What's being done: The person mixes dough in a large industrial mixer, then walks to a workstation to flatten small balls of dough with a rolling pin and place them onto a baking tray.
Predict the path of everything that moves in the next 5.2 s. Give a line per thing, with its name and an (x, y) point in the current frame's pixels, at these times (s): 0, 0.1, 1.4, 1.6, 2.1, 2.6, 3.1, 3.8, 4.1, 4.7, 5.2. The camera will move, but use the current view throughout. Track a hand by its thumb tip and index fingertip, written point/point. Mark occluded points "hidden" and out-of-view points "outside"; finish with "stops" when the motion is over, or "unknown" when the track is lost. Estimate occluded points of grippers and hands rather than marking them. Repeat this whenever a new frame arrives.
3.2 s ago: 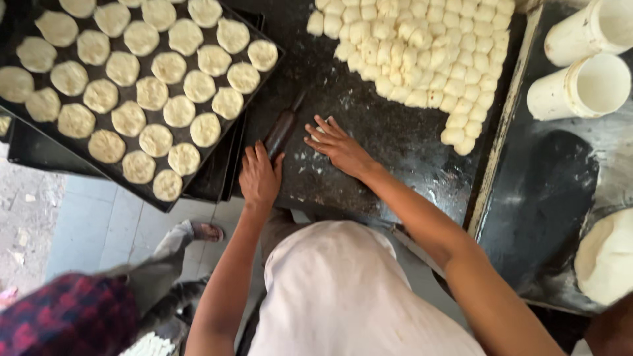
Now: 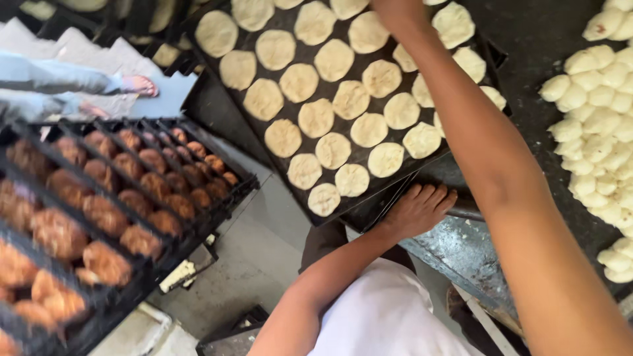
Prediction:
dark wooden rolling pin: (463, 206) (461, 206) (447, 190) (451, 189) (446, 184) (456, 190) (487, 220) (453, 197) (456, 195) (458, 201) (448, 224)
black baking tray of dough discs: (346, 84) (346, 84) (346, 84) (346, 84) (346, 84) (346, 84) (346, 84) (346, 84) (346, 84) (346, 84) (341, 70)
small pale dough piece: hidden hidden (486, 209) (489, 205) (492, 193) (487, 223) (484, 229) (483, 235) (453, 129) hidden hidden
left hand: (444, 209)/(452, 192) (443, 208)/(452, 190) (434, 208)/(418, 188) (432, 207)/(420, 186) (429, 204)/(416, 182) (437, 210)/(425, 186) (468, 221)/(448, 193) (443, 215)/(422, 190) (440, 217)/(425, 188) (431, 226)/(434, 195) (298, 183)/(274, 178)

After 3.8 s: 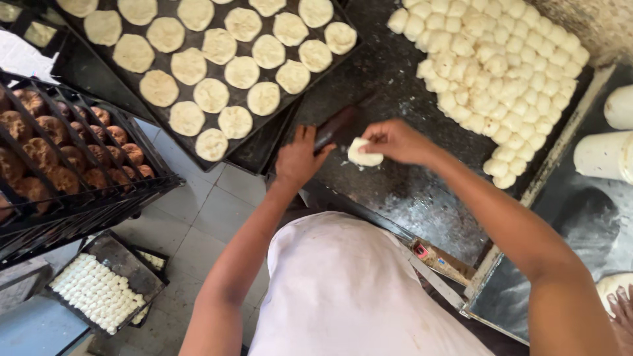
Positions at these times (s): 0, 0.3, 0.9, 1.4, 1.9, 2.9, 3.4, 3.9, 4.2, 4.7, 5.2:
dark wooden rolling pin: (335, 127) (338, 125) (341, 129) (330, 147) (331, 146) (323, 148) (325, 142) (339, 128) (334, 123) (337, 121) (338, 116)
black baking tray of dough discs: (210, 49) (210, 49) (210, 49) (212, 26) (206, 25) outside hidden hidden hidden hidden hidden
small pale dough piece: (364, 152) (296, 44) hidden hidden hidden hidden hidden hidden hidden hidden hidden
small pale dough piece: hidden hidden hidden hidden hidden hidden hidden hidden (399, 135) (378, 138) (372, 140)
left hand: (333, 147)/(311, 128) (331, 149)/(315, 127) (323, 158)/(321, 130) (182, 131)/(161, 133) (172, 102)/(168, 97) outside (174, 87)/(162, 54) (329, 146)/(320, 119) (326, 144)/(314, 115) (327, 145)/(315, 118) (332, 144)/(320, 116)
right hand: (361, 149)/(360, 146) (297, 35)/(303, 31) outside (324, 143)/(332, 127) (327, 136)/(334, 127) (325, 128)/(331, 123) (350, 117)/(368, 101) unknown

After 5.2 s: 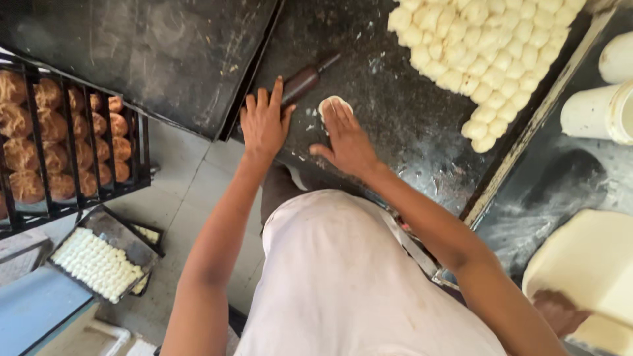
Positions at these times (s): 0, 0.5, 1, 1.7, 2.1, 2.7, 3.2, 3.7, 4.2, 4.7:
dark wooden rolling pin: (298, 85) (331, 117) (291, 113) (311, 120) (310, 116) (302, 90) (301, 91) (301, 99) (330, 126) (311, 120)
small pale dough piece: (335, 110) (335, 132) (330, 134) (209, 124) stops
small pale dough piece: hidden hidden hidden hidden hidden (356, 104) (340, 112) (332, 122) (340, 116) (340, 116)
left hand: (294, 115)/(279, 86) (326, 115)/(306, 91) (291, 132)/(271, 116) (293, 141)/(291, 125) (293, 140)/(282, 119) (296, 115)/(276, 93) (297, 117)/(276, 97) (297, 120)/(277, 98) (321, 140)/(304, 114) (306, 138)/(292, 116)
right hand: (314, 155)/(329, 110) (364, 78)/(363, 74) (334, 125)/(338, 117) (212, 108)/(218, 117) (315, 54)/(318, 46) (371, 110)/(366, 82) (353, 124)/(343, 102) (338, 136)/(332, 106) (363, 99)/(363, 95) (353, 106)/(361, 91)

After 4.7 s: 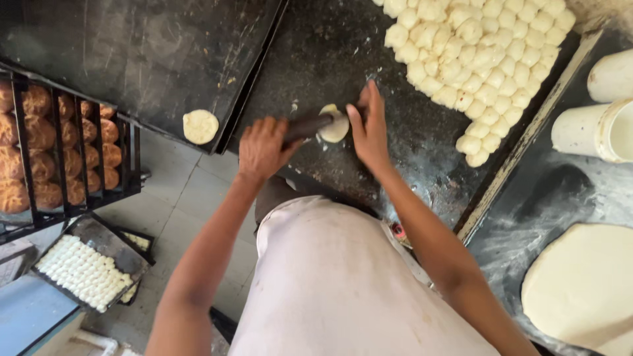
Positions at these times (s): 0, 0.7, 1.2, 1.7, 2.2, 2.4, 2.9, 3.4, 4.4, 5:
dark wooden rolling pin: (305, 128) (298, 120) (287, 120) (294, 100) (290, 101) (293, 99) (320, 116) (320, 143) hidden (303, 125)
small pale dough piece: (333, 124) (210, 105) (217, 100) stops
small pale dough piece: hidden hidden hidden (411, 41) (342, 97) (335, 114) (340, 128) (340, 128) (192, 126) (158, 107)
left hand: (299, 146)/(285, 124) (287, 146)/(280, 137) (285, 140)/(270, 121) (289, 123)/(267, 104) (291, 121)/(267, 102) (290, 120)/(267, 100) (309, 136)/(292, 112) (307, 153)/(301, 126) (286, 144)/(284, 131) (285, 146)/(284, 120)
right hand: (347, 115)/(355, 100) (216, 108)/(220, 113) (300, 100)/(305, 91) (411, 61)/(409, 39) (351, 112)/(339, 90) (342, 126)/(326, 104) (352, 127)/(352, 107) (361, 119)/(365, 103) (199, 130)/(195, 116) (181, 121)/(160, 114)

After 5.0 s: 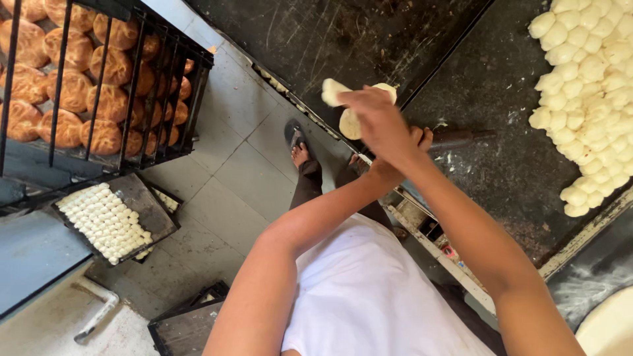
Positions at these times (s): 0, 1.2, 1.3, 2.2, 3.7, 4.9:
dark wooden rolling pin: (447, 140) (468, 113) (469, 116) (461, 113) (469, 147) (444, 130)
small pale dough piece: (335, 93) (324, 102) stops
small pale dough piece: hidden hidden hidden (498, 146) (471, 165) (359, 77)
left hand: (417, 155)/(428, 131) (447, 134)/(446, 109) (447, 135)/(448, 107) (433, 137)/(436, 109) (462, 157)/(453, 122) (418, 148)/(419, 130)
right hand: (359, 113)/(343, 102) (520, 163)/(522, 154) (528, 162)/(532, 152) (501, 157)/(507, 139) (512, 127)/(510, 125) (374, 81)/(369, 78)

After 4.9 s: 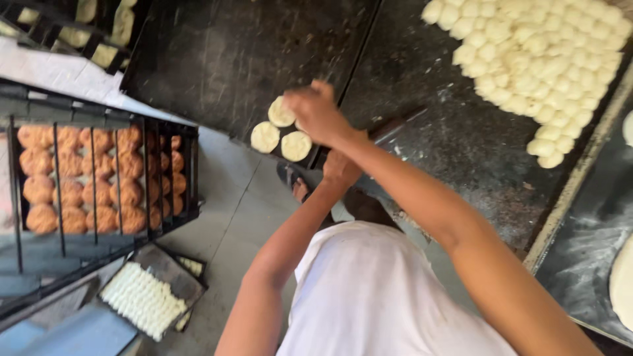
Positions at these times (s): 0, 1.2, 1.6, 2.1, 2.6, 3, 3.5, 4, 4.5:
dark wooden rolling pin: (384, 132) (390, 114) (387, 115) (414, 137) (414, 147) (410, 156) (412, 138) (388, 150) (364, 132)
small pale dough piece: hidden (429, 133) (416, 135) (416, 142) (416, 142) (417, 145) (428, 139) (428, 139) (395, 160)
left hand: (367, 154)/(363, 137) (389, 130)/(369, 112) (388, 133)/(367, 115) (406, 151)/(392, 126) (403, 157)/(397, 129) (384, 157)/(397, 146) (394, 150)/(395, 123) (387, 162)/(366, 141) (370, 147)/(348, 140)
right hand: (291, 110)/(286, 109) (440, 138)/(447, 117) (434, 147)/(431, 121) (453, 131)/(446, 121) (447, 130)/(444, 123) (426, 142)/(422, 134) (443, 119)/(441, 118) (440, 134)/(441, 128) (388, 150)/(379, 140)

